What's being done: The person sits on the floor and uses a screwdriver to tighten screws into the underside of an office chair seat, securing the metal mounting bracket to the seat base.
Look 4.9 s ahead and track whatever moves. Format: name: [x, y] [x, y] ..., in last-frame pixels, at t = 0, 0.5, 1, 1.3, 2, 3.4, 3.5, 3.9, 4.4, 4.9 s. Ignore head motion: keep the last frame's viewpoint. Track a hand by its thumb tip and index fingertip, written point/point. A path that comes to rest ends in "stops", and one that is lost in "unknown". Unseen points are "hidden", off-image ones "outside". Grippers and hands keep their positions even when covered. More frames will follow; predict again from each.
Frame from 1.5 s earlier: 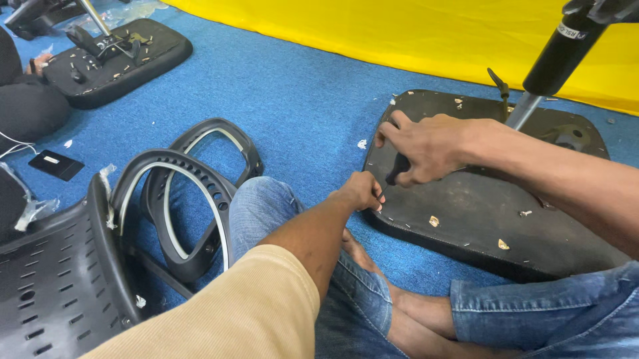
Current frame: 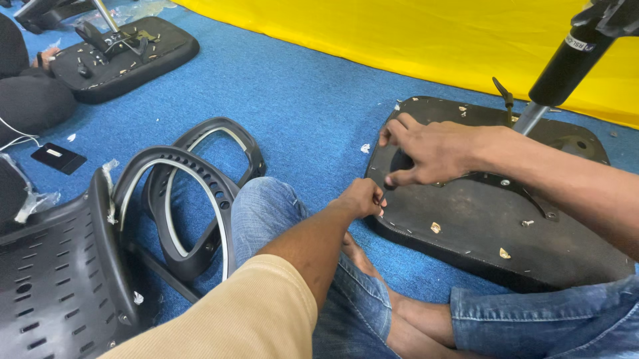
right hand: [384, 178]/[388, 144] [401, 182]/[399, 155] [387, 183]/[392, 144] [389, 163]/[414, 146] [388, 179]/[389, 148] [373, 172]/[400, 154] [381, 162]/[416, 147] [380, 161]/[407, 147] [383, 163]/[412, 149] [385, 162]/[413, 156]

